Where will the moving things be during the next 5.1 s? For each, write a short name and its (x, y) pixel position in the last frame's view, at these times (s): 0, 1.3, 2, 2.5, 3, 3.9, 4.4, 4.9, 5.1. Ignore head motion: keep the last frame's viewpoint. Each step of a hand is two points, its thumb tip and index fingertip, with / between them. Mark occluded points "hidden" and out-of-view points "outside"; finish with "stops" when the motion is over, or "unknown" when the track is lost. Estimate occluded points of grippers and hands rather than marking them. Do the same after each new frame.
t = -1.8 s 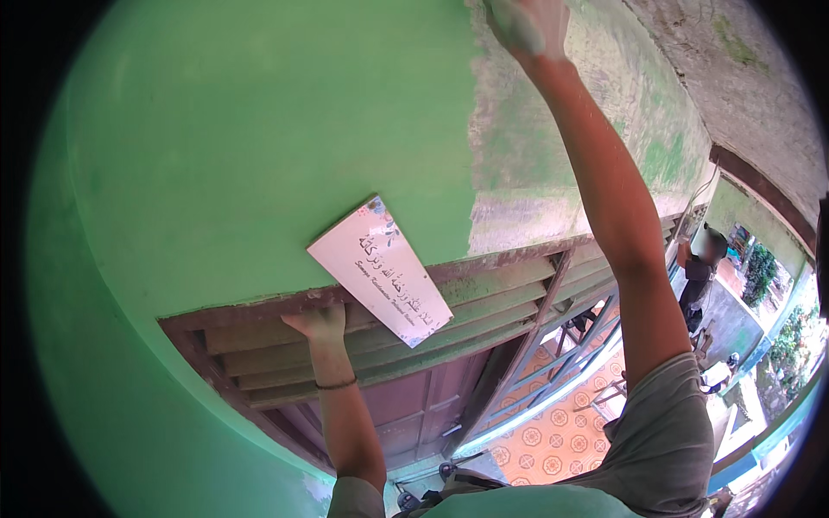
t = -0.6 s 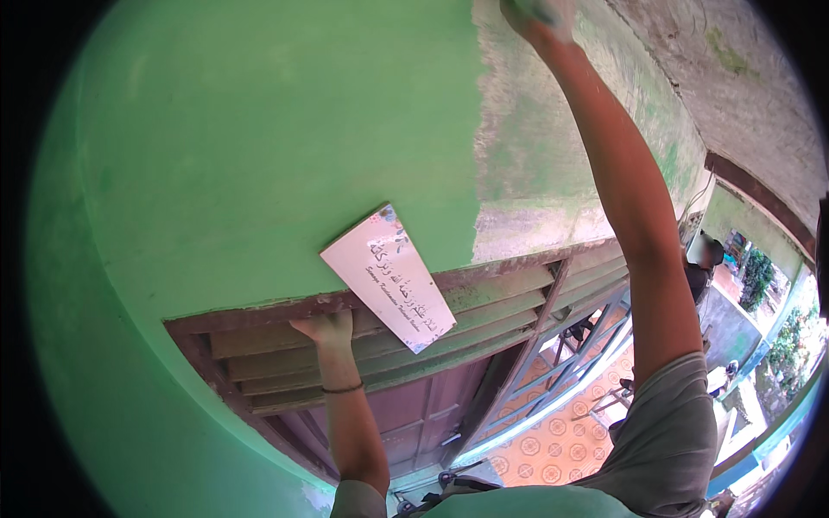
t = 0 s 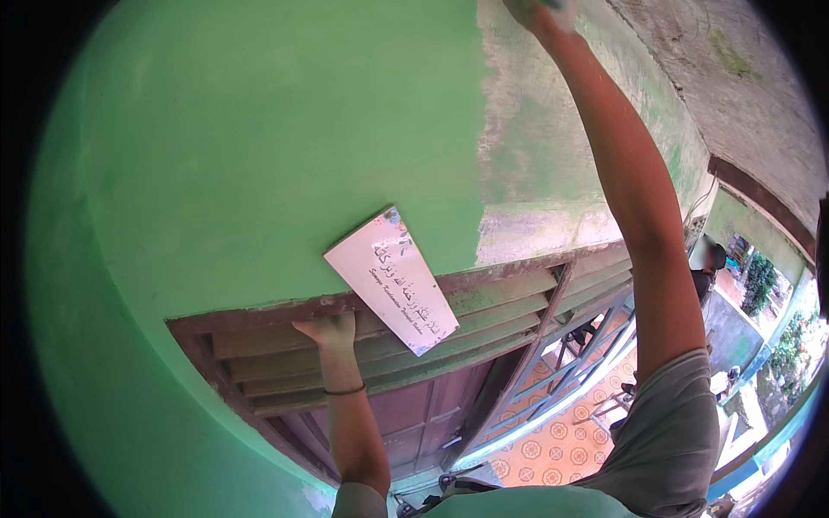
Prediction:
paint scraper with grey and yellow handle: (549, 4) (507, 55) (513, 27) (507, 208) (486, 421) (447, 353) (484, 20) (480, 17) (482, 36)
left hand: (282, 299)/(301, 272) (282, 300)/(300, 275) (280, 299)/(299, 272) (282, 298)/(296, 278) (328, 390)/(328, 368) (433, 314)/(447, 276) (501, 12)/outside (497, 12)/outside (500, 24)/(509, 8)
right hand: outside (484, 19)/(484, 14) outside (486, 159)/(478, 148) (460, 424)/(454, 420) (477, 370)/(474, 364) (468, 384)/(462, 382) (488, 344)/(482, 344) (501, 310)/(490, 310)

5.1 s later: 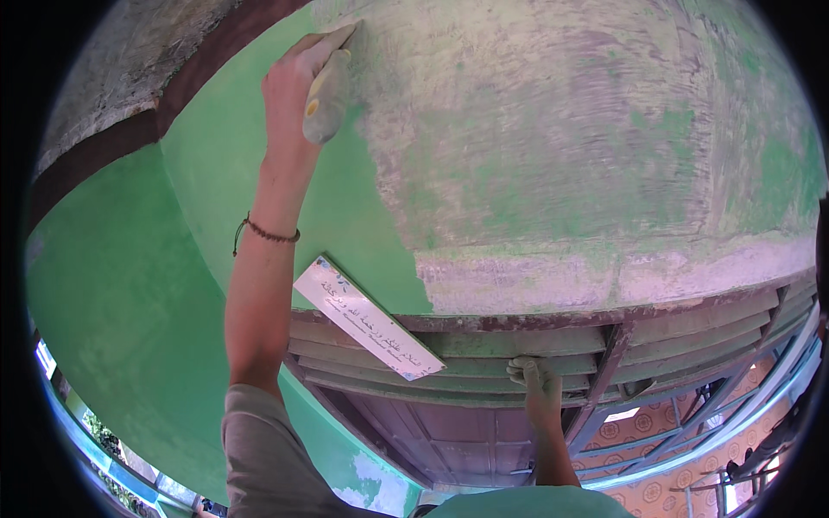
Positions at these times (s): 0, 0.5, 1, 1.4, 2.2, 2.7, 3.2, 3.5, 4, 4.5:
paint scraper with grey and yellow handle: (332, 83) (341, 74) (347, 76) (355, 72) (313, 41) (280, 13) (287, 22) (276, 13) outside outside
left hand: (345, 54)/(355, 25) (342, 48)/(359, 15) (341, 65)/(359, 22) (338, 65)/(357, 22) (318, 39)/(328, 10) (281, 9)/outside (297, 5)/outside outside outside outside
right hand: (526, 363)/(517, 360) (550, 339)/(534, 327) (561, 305)/(534, 280) (558, 295)/(530, 271) (554, 294)/(529, 272) (555, 296)/(527, 272) (556, 298)/(532, 272) (555, 299)/(529, 274) stops

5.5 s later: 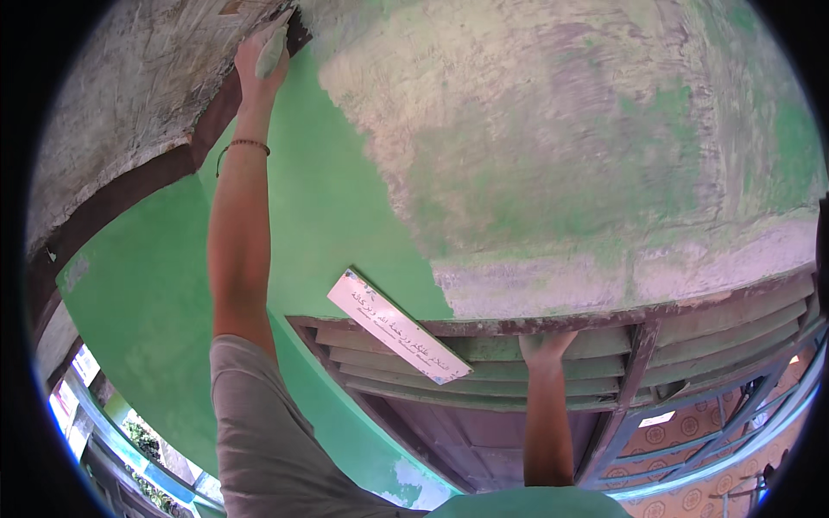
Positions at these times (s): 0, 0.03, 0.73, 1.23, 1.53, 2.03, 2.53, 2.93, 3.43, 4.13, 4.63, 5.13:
paint scraper with grey and yellow handle: (273, 48) (273, 46) (263, 38) (264, 43) (259, 50) (269, 57) (261, 56) (263, 63) (266, 57) (272, 48) (273, 35) (273, 40)
left hand: (280, 27)/(284, 15) (278, 25)/(282, 13) (272, 32)/(278, 15) (269, 34)/(273, 21) (266, 39)/(272, 20) (266, 41)/(273, 27) (267, 48)/(270, 38) (267, 45)/(270, 33) (267, 52)/(271, 39) (271, 38)/(276, 29) (274, 40)/(280, 28) (278, 38)/(281, 27)

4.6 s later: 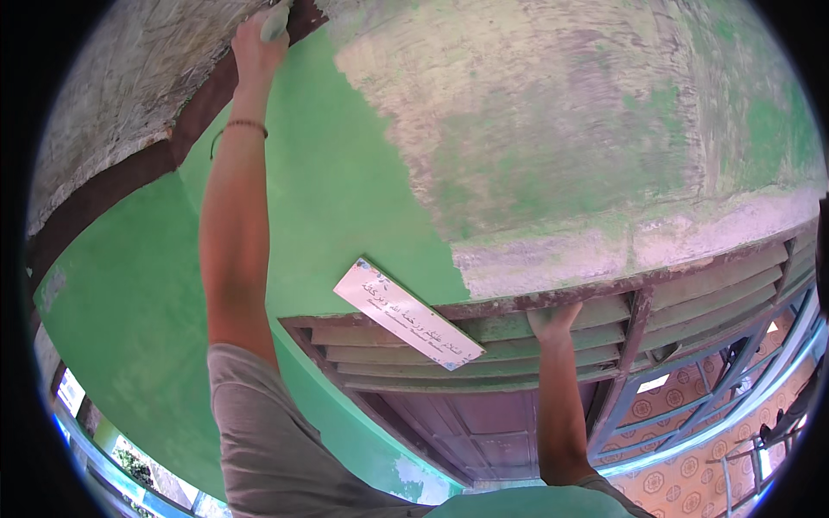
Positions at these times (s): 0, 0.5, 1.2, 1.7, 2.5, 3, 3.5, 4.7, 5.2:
paint scraper with grey and yellow handle: (276, 21) (277, 25) (287, 19) (274, 19) (325, 38) (317, 11) (330, 24) (338, 33) (323, 20)
left hand: (277, 26)/(283, 14) (283, 24)/(286, 12) (300, 17)/(302, 3) (289, 13)/(291, 5) (320, 28)/(314, 6) (311, 21)/(307, 3) (306, 20)/(311, 2) (317, 29)/(312, 16) (312, 26)/(305, 8)

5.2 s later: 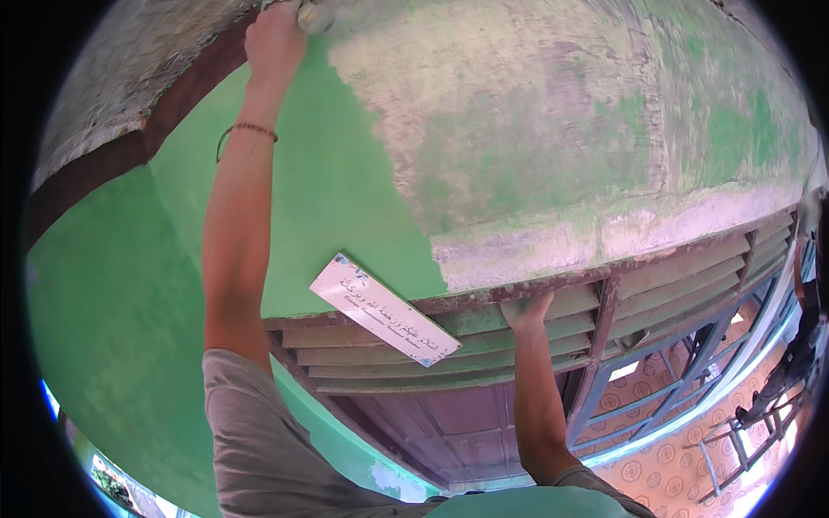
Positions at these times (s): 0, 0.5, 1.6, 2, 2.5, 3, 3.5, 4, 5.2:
paint scraper with grey and yellow handle: (312, 17) (325, 99) (323, 45) (328, 50) (345, 56) (303, 43) (284, 41) (307, 46) (280, 33)
left hand: (301, 21)/(296, 3) (317, 72)/(333, 38) (315, 45)/(321, 14) (305, 44)/(317, 10) (315, 38)/(322, 21) (301, 39)/(307, 11) (289, 38)/(299, 14) (303, 39)/(311, 10) (298, 27)/(301, 9)

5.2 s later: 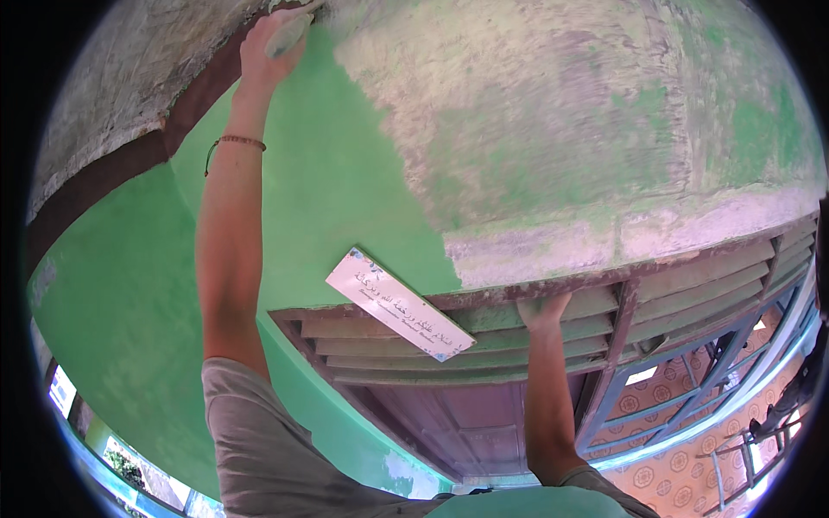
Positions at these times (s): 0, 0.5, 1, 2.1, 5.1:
paint scraper with grey and yellow handle: (291, 32) (279, 15) (293, 16) (277, 29) outside
left hand: (309, 26)/(311, 8) (298, 28)/(297, 12) (306, 10)/(296, 10) (319, 40)/(313, 35) (346, 306)/(362, 286)
right hand: (568, 268)/(543, 252) (565, 268)/(540, 253) (568, 267)/(546, 250) (566, 268)/(544, 254) (337, 10)/(345, 2)

